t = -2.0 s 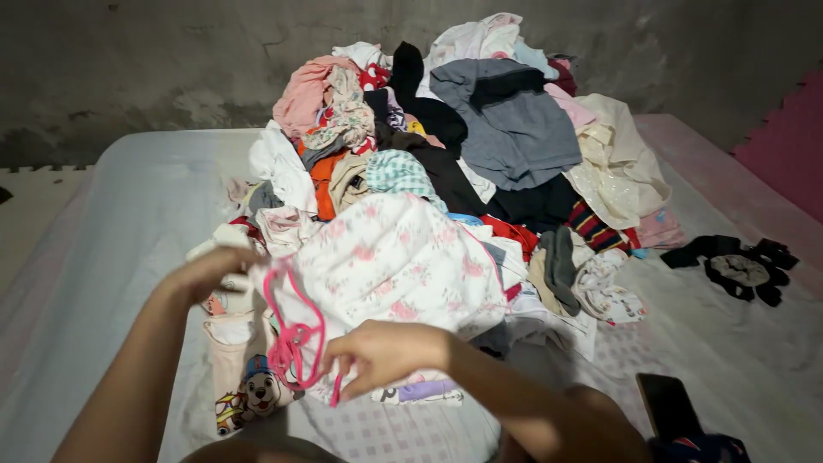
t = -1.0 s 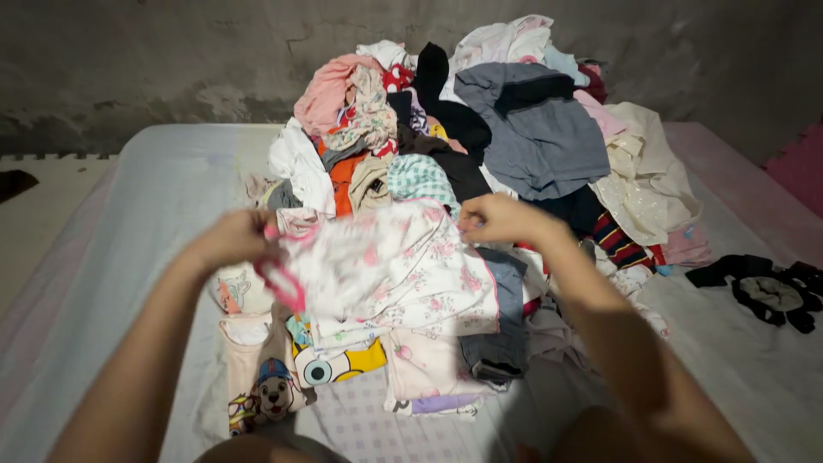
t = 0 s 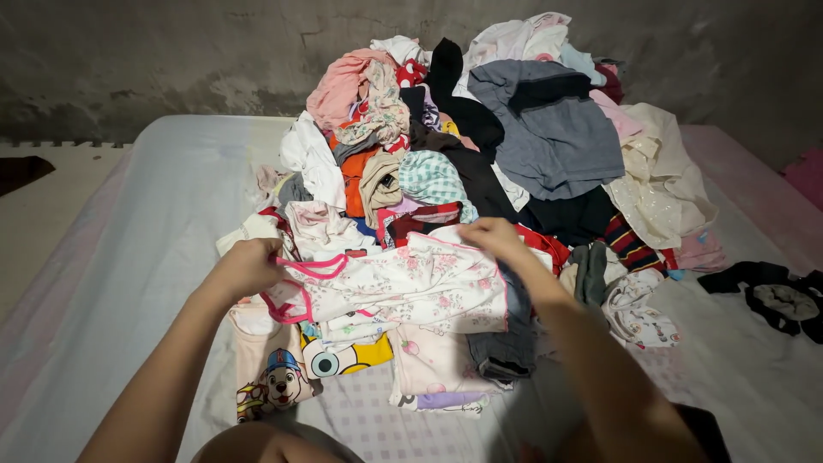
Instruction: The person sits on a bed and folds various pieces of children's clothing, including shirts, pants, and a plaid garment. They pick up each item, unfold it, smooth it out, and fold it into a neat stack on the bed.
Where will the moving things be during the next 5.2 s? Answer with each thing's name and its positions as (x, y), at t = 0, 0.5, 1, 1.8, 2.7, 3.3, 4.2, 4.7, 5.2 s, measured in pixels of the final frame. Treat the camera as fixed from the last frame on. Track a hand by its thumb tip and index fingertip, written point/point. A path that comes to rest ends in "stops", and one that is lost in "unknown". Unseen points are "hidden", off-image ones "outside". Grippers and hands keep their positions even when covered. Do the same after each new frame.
white floral dress with pink trim: (392, 283) (389, 263) (388, 195) (411, 95) (402, 239) (414, 278) (413, 276) (409, 282) (422, 291)
left hand: (280, 275)/(272, 266) (259, 264)/(248, 261) (178, 146)/(171, 146) (151, 99)/(147, 103) (302, 270)/(304, 275) (313, 321)/(309, 325) (311, 291)/(298, 282) (325, 297)/(320, 280) (313, 331)/(318, 321)
right hand: (461, 234)/(465, 241) (494, 193)/(489, 165) (543, 121)/(554, 106) (614, 53)/(636, 31) (482, 235)/(476, 232) (514, 284)/(504, 277) (496, 228)/(490, 206) (457, 219)/(450, 206) (528, 271)/(517, 258)

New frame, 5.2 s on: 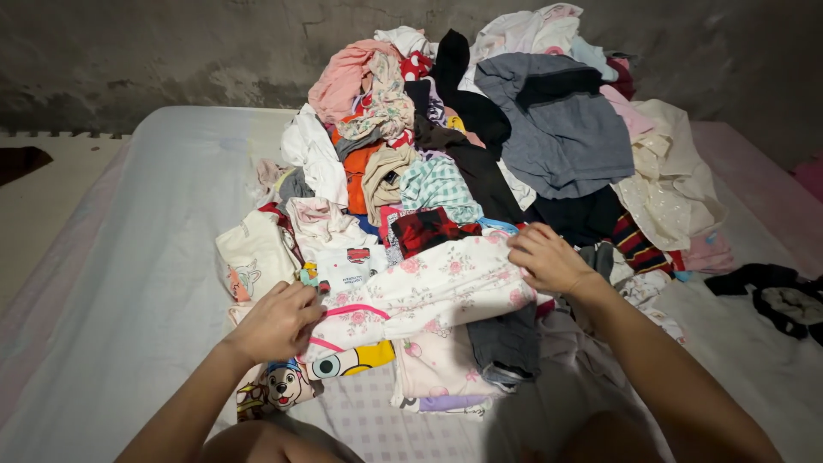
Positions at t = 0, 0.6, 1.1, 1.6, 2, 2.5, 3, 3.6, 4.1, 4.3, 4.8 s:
white floral dress with pink trim: (422, 289) (416, 292) (413, 291) (409, 292) (408, 288) (385, 292) (395, 296) (467, 289) (421, 303) (423, 304) (359, 328)
left hand: (311, 327)/(316, 317) (439, 343)/(438, 306) (448, 296)/(444, 275) (445, 289)/(442, 273) (426, 269)/(441, 266) (377, 265)/(409, 257) (349, 284)/(389, 268) (447, 295)/(447, 275) (382, 315)/(368, 302) (381, 318)/(363, 304) (315, 295)/(376, 301)
right hand: (529, 271)/(519, 258) (498, 259)/(514, 255) (486, 279)/(518, 266) (503, 293)/(528, 291) (501, 282)/(507, 295) (406, 307)/(406, 274) (424, 277)/(432, 260) (492, 276)/(491, 259) (466, 286)/(470, 291) (459, 288)/(459, 285) (390, 377)/(375, 334)

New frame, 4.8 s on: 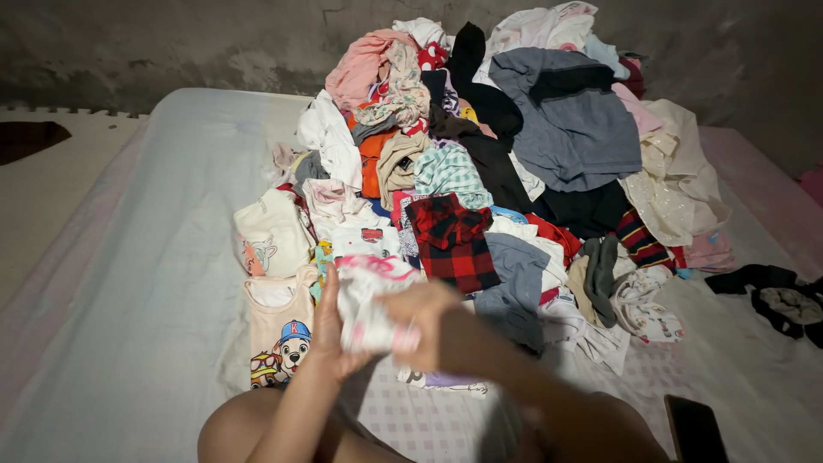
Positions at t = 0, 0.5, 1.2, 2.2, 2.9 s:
white floral dress with pink trim: (373, 304) (299, 266) (345, 186) (329, 184) (329, 184)
cream patterned garment: (399, 90) (399, 90) (399, 90) (414, 80) (405, 229)
left hand: (331, 270)/(389, 279) (295, 258)/(308, 246) (339, 195)/(305, 172) (413, 112)/(408, 106) (374, 184)/(399, 187)
right hand: (402, 350)/(389, 309) (384, 287)/(381, 268) (365, 262)/(363, 248) (360, 268)/(360, 250) (421, 235)/(409, 218)

